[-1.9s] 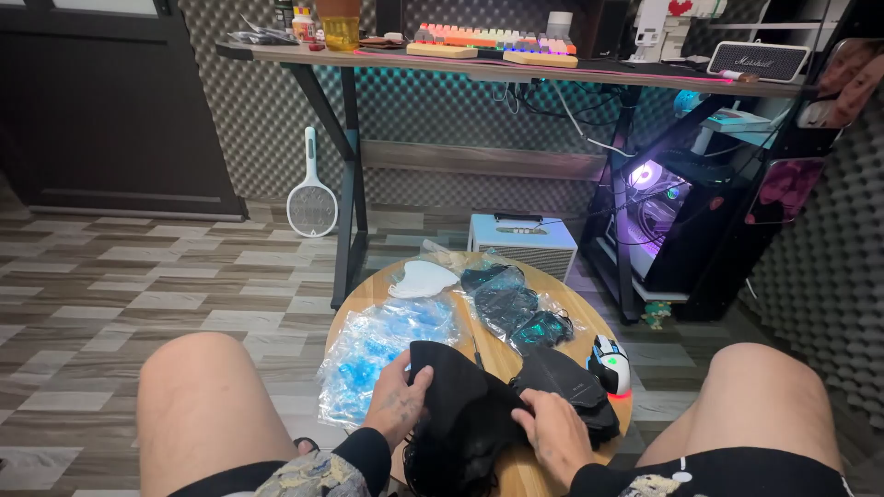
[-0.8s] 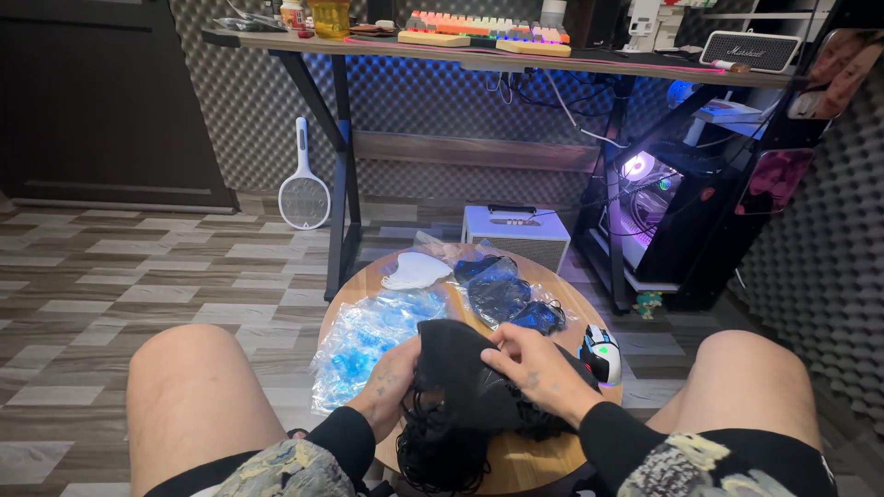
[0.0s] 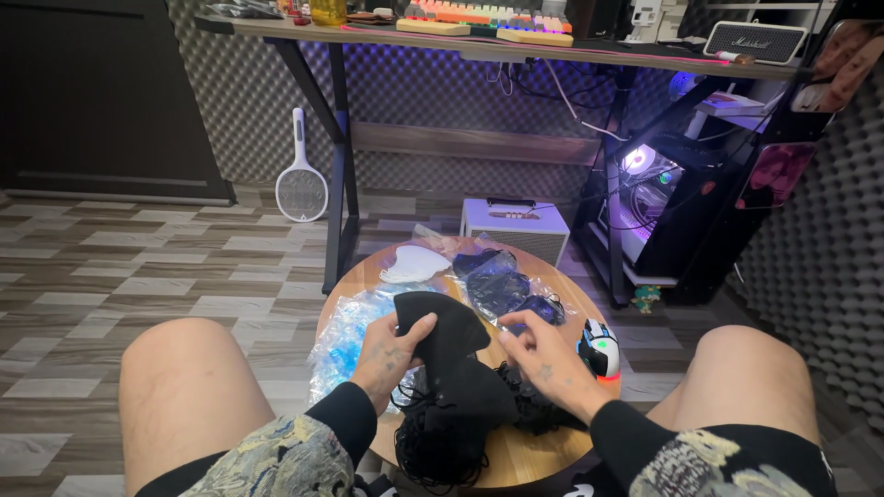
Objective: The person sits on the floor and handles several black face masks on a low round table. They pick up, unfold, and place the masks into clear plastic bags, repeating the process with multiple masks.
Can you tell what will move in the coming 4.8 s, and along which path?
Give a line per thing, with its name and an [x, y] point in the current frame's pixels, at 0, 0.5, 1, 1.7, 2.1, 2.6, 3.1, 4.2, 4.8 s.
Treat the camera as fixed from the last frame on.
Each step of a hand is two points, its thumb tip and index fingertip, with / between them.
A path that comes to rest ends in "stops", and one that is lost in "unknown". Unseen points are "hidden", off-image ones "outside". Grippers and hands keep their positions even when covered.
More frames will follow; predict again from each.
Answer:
stack of black face masks: [442, 329] [434, 326] [423, 349] [415, 316] [432, 330] [441, 351] [450, 371] [423, 341] [422, 343]
black face mask: [477, 395] [477, 395] [477, 395] [505, 375] [466, 348] [456, 361] [452, 378] hidden hidden
left hand: [442, 309]/[435, 315] [417, 319]/[424, 313] [405, 339]/[412, 329] [391, 307]/[397, 302] [420, 314]/[441, 325] [434, 334]/[455, 331] [440, 338]/[439, 372] [398, 320]/[407, 325] [399, 322]/[408, 322]
right hand: [501, 337]/[501, 325] [510, 370]/[508, 363] [481, 413]/[493, 371] [535, 358]/[532, 353] [489, 327]/[488, 331] [474, 322]/[479, 336] [467, 320]/[479, 347] [474, 405]/[489, 381] [494, 385]/[498, 396]

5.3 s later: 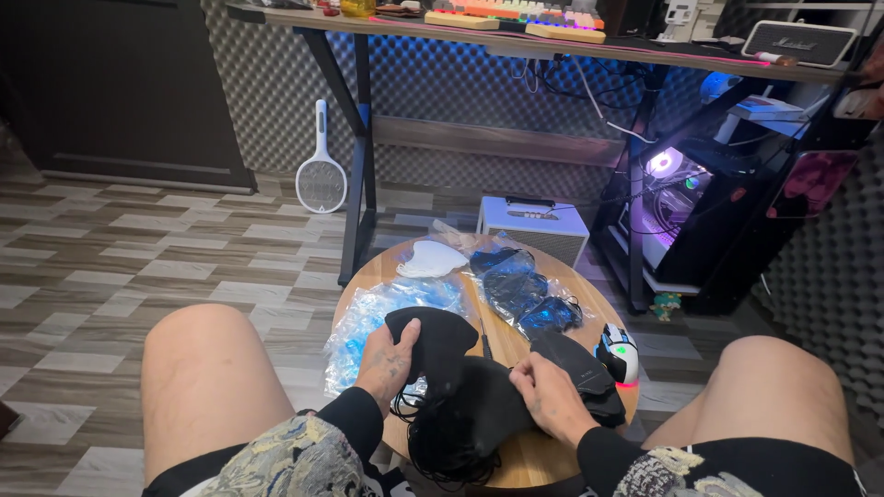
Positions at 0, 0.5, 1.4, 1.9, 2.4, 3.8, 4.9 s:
stack of black face masks: [437, 340] [436, 343] [447, 339] [468, 356] [480, 361] [439, 333] [462, 338]
black face mask: [490, 398] [492, 398] [480, 363] [476, 358] [483, 364] hidden hidden
black face mask: hidden hidden hidden hidden hidden [498, 382] [476, 349]
left hand: [413, 319]/[419, 322] [413, 320]/[416, 322] [451, 326]/[463, 331] [433, 299]/[475, 311] [442, 304]/[473, 310] [423, 328]/[422, 323] [446, 301]/[480, 326]
right hand: [516, 373]/[519, 384] [502, 381]/[534, 391] [492, 331]/[498, 337] [490, 325]/[490, 320] [498, 327]/[487, 327] [517, 376]/[518, 375] [492, 333]/[512, 332]

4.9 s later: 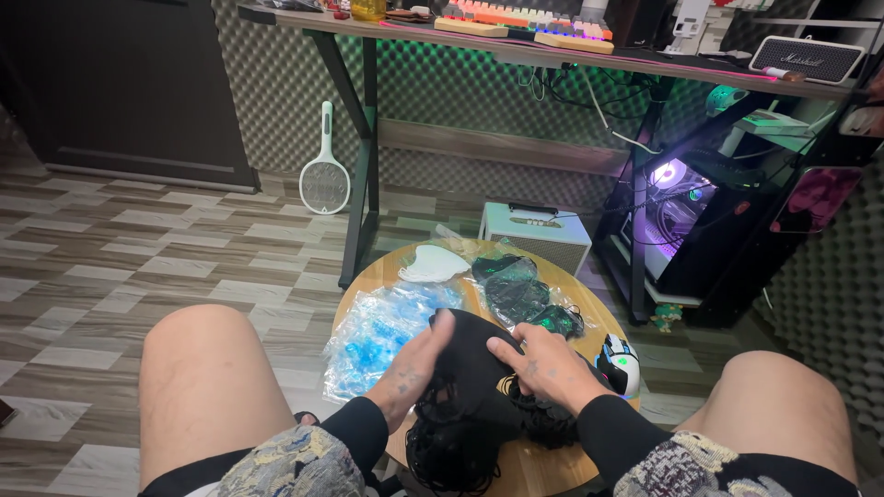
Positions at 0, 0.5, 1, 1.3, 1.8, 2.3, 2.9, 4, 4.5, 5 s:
stack of black face masks: [461, 345] [472, 357] [467, 360] [455, 352] [440, 343] [435, 341] [456, 357] [471, 363] [470, 367] [450, 344]
black face mask: hidden hidden hidden [475, 417] [475, 417] [479, 413] [473, 366] [475, 368] [474, 371] hidden
left hand: [447, 308]/[479, 333] [435, 309]/[456, 309] [436, 303]/[479, 348] [448, 341]/[451, 343] [428, 335]/[433, 337] [423, 333]/[425, 333] [471, 362]/[478, 357] [434, 314]/[452, 311] [465, 323]/[473, 337] [436, 333]/[441, 337]
right hand: [491, 340]/[512, 340] [508, 331]/[488, 332] [504, 326]/[488, 332] [516, 328]/[503, 338] [484, 421]/[501, 398] [507, 394]/[509, 395] [492, 342]/[504, 347] [503, 335]/[493, 335] [499, 328]/[492, 329] [500, 382]/[498, 385]

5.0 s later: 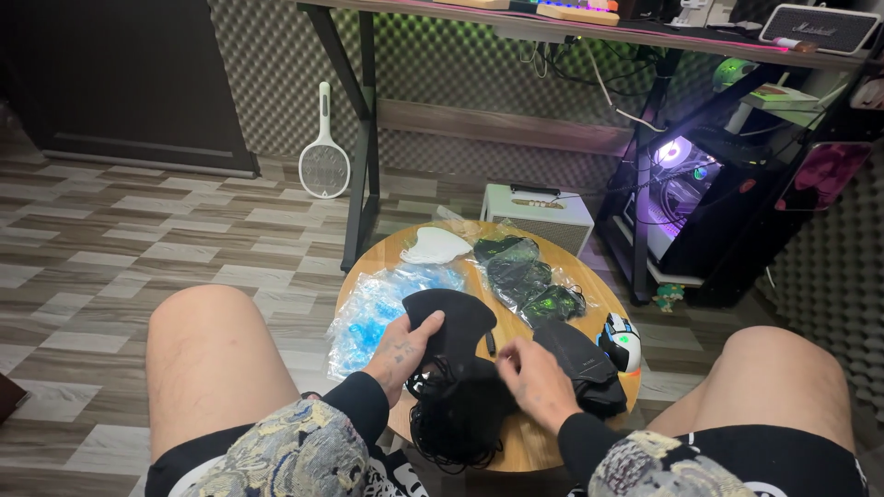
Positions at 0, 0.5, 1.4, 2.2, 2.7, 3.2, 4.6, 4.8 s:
stack of black face masks: [453, 323] [450, 322] [471, 329] [481, 341] [487, 358] [489, 344] [447, 326] [448, 324]
black face mask: [477, 395] [477, 395] [506, 404] [493, 350] [490, 358] [493, 346] hidden hidden
left hand: [439, 312]/[444, 317] [436, 309]/[440, 313] [459, 317]/[466, 320] [459, 299]/[504, 331] [474, 310]/[498, 341] [450, 287]/[487, 290] [433, 313]/[430, 324] [435, 311]/[429, 320]
right hand: [502, 360]/[501, 363] [496, 395]/[507, 374] [501, 363]/[497, 380] [511, 323]/[511, 331] [515, 316]/[502, 340] [515, 316]/[504, 338] [502, 379]/[512, 371] [511, 362]/[522, 376]

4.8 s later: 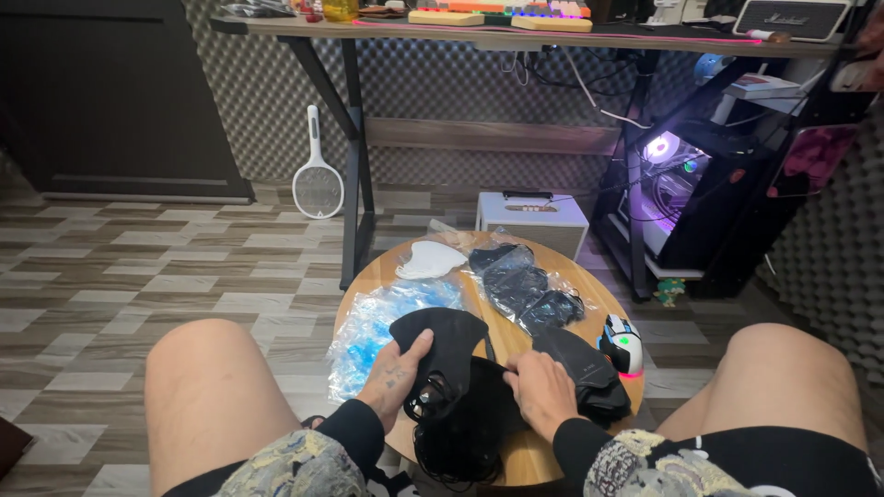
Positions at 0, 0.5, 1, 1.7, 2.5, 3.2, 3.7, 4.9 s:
stack of black face masks: [443, 342] [449, 310] [482, 328] [469, 310] [471, 303] [450, 313] [449, 317] [460, 320]
black face mask: [489, 395] [524, 361] [491, 333] [472, 312] [472, 305] hidden hidden hidden
black face mask: hidden hidden hidden [485, 409] [485, 409] [485, 409] [481, 390] [473, 323]
left hand: [428, 331]/[425, 338] [435, 296]/[427, 302] [480, 292]/[473, 306] [450, 267]/[451, 271] [424, 252]/[459, 254] [437, 307]/[451, 314] [436, 308]/[445, 319] [466, 314]/[481, 310]
right hand: [511, 375]/[523, 389] [538, 327]/[523, 323] [500, 308]/[506, 305] [501, 269]/[488, 276] [498, 263]/[489, 281] [492, 402]/[511, 383] [501, 387]/[525, 392] [497, 295]/[514, 301]

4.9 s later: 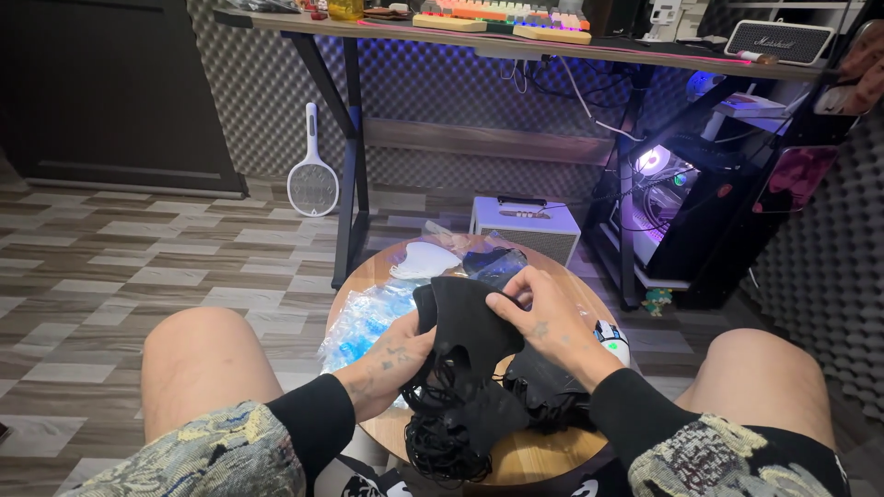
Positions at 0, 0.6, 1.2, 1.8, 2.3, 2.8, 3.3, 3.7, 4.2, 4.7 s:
stack of black face masks: [456, 320] [464, 320] [473, 326] [466, 312] [459, 325] [436, 313] [431, 314] [455, 327] [470, 332] [482, 332]
black face mask: [486, 414] [486, 414] [486, 414] [486, 414] [486, 414] [486, 414] [471, 398] [452, 325] [438, 313] hidden
left hand: [462, 314]/[476, 311] [421, 265]/[481, 298] [427, 279]/[477, 326] [405, 264]/[457, 296] [452, 318]/[457, 331] [420, 307]/[431, 312] [414, 307]/[423, 304] [459, 321]/[472, 327] [463, 314]/[476, 326] [457, 310]/[472, 310]
right hand: [492, 297]/[508, 303] [492, 290]/[494, 274] [513, 278]/[487, 291] [500, 286]/[484, 284] [500, 290]/[478, 297] [473, 410]/[484, 376] [504, 366]/[505, 376] [475, 296]/[479, 297] [483, 296]/[475, 283] [533, 289]/[504, 302]

